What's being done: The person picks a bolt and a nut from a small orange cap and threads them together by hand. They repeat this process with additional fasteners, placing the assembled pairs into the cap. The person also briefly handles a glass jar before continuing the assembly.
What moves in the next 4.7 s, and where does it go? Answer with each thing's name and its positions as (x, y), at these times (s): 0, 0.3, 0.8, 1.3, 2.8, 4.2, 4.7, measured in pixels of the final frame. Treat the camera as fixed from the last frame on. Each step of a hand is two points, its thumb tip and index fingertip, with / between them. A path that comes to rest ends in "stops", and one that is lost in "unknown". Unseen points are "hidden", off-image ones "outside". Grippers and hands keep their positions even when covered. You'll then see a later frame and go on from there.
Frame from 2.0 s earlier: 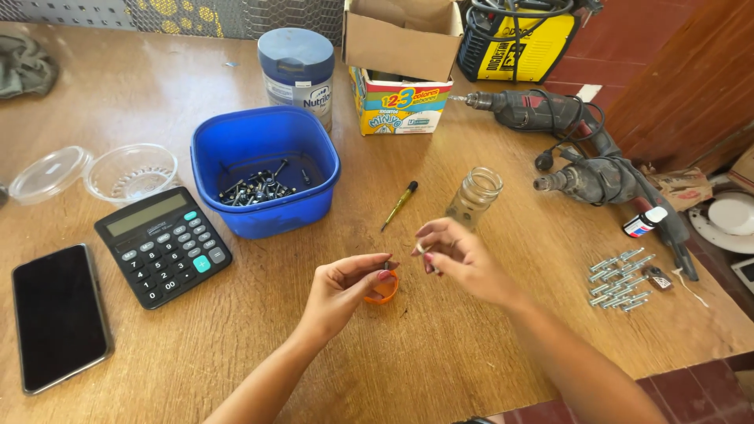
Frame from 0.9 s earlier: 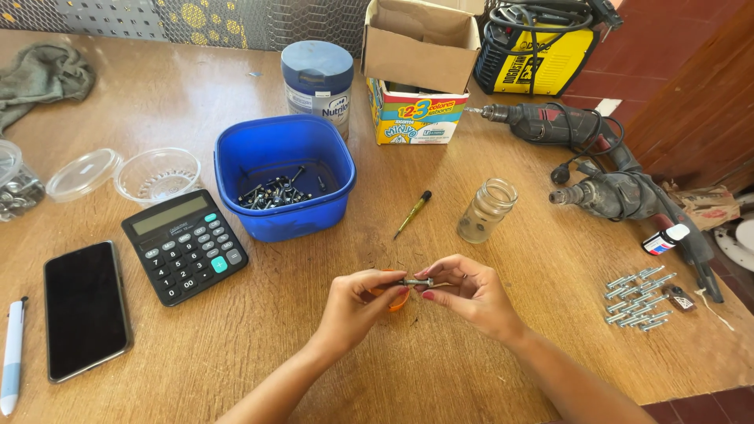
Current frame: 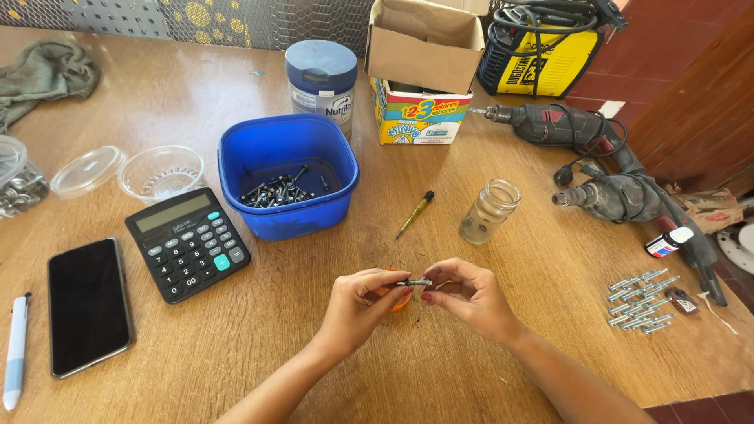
silver bolt: (417, 283) (416, 287) (416, 284) (416, 291) (411, 294) stops
small dark nut: (406, 283) (409, 286) (409, 284) (412, 291) stops
right hand: (425, 301)/(425, 278) (429, 293)/(420, 290) (428, 295)/(427, 281) (431, 289)/(430, 310) (425, 293)/(421, 312) (423, 297)/(419, 291) (422, 295)/(412, 300)

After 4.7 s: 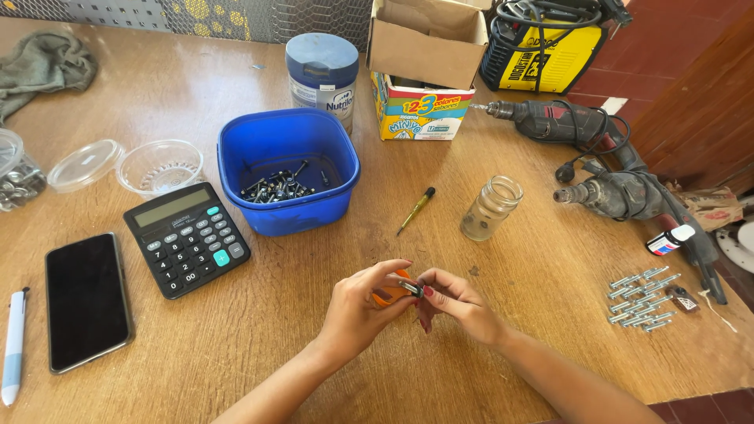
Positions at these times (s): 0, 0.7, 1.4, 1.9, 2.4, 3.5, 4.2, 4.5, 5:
small glass jar: (491, 208) (491, 208) (491, 208) (491, 208) (491, 208) (436, 253) (439, 256) (457, 232) (489, 209)
bunch of small nuts: (478, 225) (478, 225) (478, 225) (478, 225) (478, 225) hidden (409, 306) (403, 295) (403, 293)
left hand: (415, 299)/(411, 269) (415, 298)/(409, 269) (408, 292)/(409, 282) (349, 218)/(353, 206) (268, 151)/(269, 125) (399, 316)/(392, 256) (411, 320)/(402, 261) (402, 312)/(393, 260) (401, 307)/(396, 292)
right hand: (424, 292)/(414, 297) (425, 293)/(418, 289) (419, 293)/(415, 295) (422, 295)/(418, 293) (501, 214)/(531, 195) (435, 266)/(435, 235) (440, 268)/(422, 265) (458, 246)/(467, 208) (473, 225)/(493, 202)

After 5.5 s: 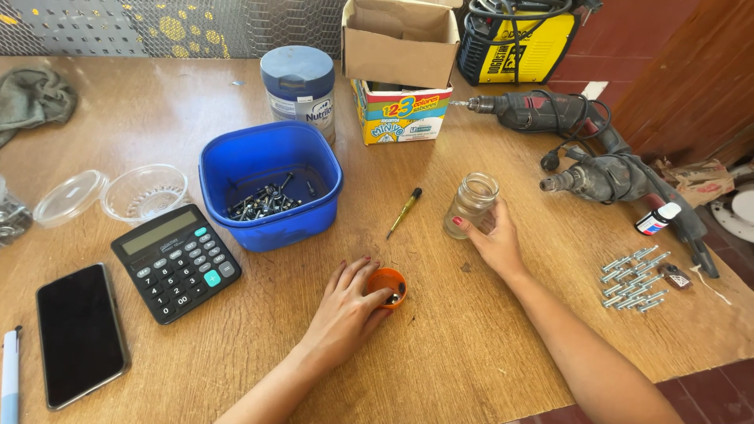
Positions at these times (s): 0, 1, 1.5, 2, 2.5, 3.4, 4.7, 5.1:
silver bolt: hidden hidden hidden (623, 231) (504, 182) (414, 257) (408, 267) (408, 272)
left hand: (391, 308)/(393, 294) (389, 308)/(388, 294) (389, 312)/(376, 298) (383, 290)/(382, 280) (385, 302)/(378, 290) (387, 276)/(392, 265) (393, 281)/(392, 261) (401, 286)/(400, 273)
right hand: (459, 222)/(478, 190) (596, 238)/(609, 234) (613, 260)/(620, 255) (632, 229)/(635, 231) (517, 178)/(510, 167) (413, 264)/(412, 252) (417, 278)/(420, 249) (418, 270)/(416, 263)

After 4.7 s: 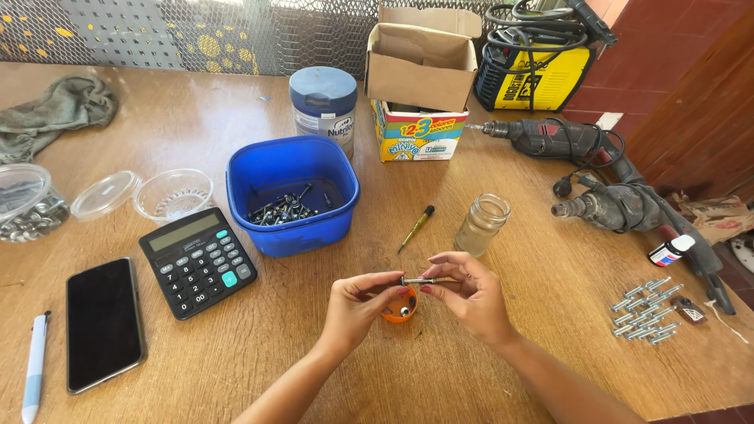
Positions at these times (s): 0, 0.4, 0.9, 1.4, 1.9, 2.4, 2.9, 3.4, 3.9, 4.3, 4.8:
right hand: (426, 291)/(431, 263) (428, 284)/(426, 277) (424, 293)/(423, 277) (429, 283)/(425, 300) (424, 292)/(422, 276) (428, 282)/(419, 299) (420, 293)/(418, 288) (424, 291)/(421, 277) (423, 292)/(418, 292) (418, 297)/(416, 283) (424, 291)/(418, 297)

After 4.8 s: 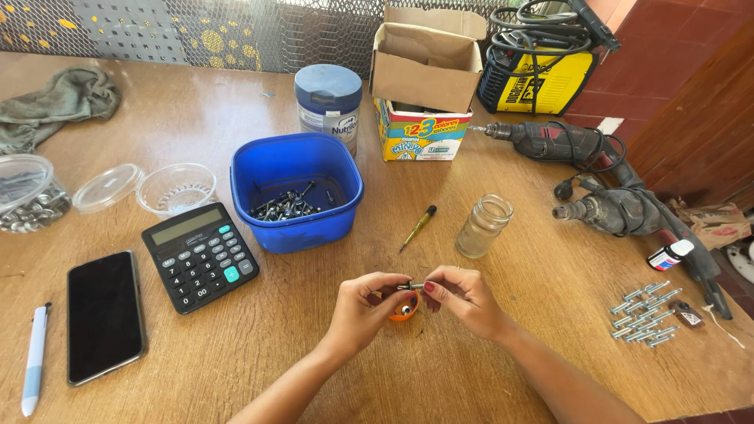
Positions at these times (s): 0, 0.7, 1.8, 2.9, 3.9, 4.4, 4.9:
right hand: (426, 289)/(420, 295) (423, 294)/(421, 279) (425, 291)/(421, 282) (425, 291)/(420, 294) (425, 292)/(420, 287) (423, 293)/(418, 284) (423, 291)/(420, 295)

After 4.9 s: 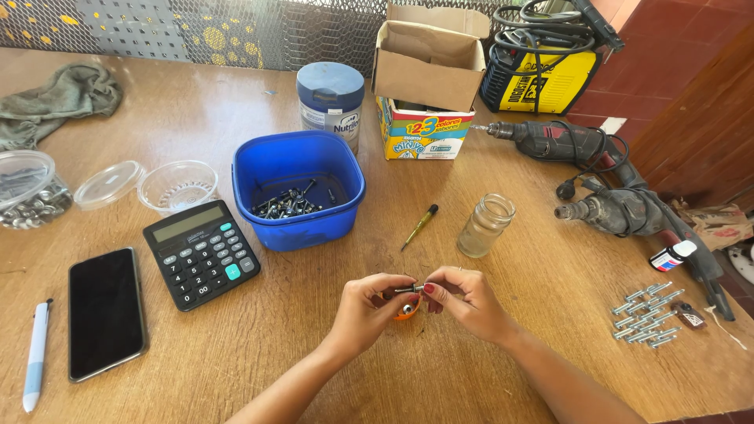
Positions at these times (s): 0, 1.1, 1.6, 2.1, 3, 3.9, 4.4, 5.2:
right hand: (425, 290)/(422, 295) (425, 286)/(423, 302) (424, 294)/(423, 278) (424, 289)/(419, 291) (422, 293)/(418, 286) (422, 293)/(420, 283) (425, 289)/(419, 295) (424, 291)/(419, 290)

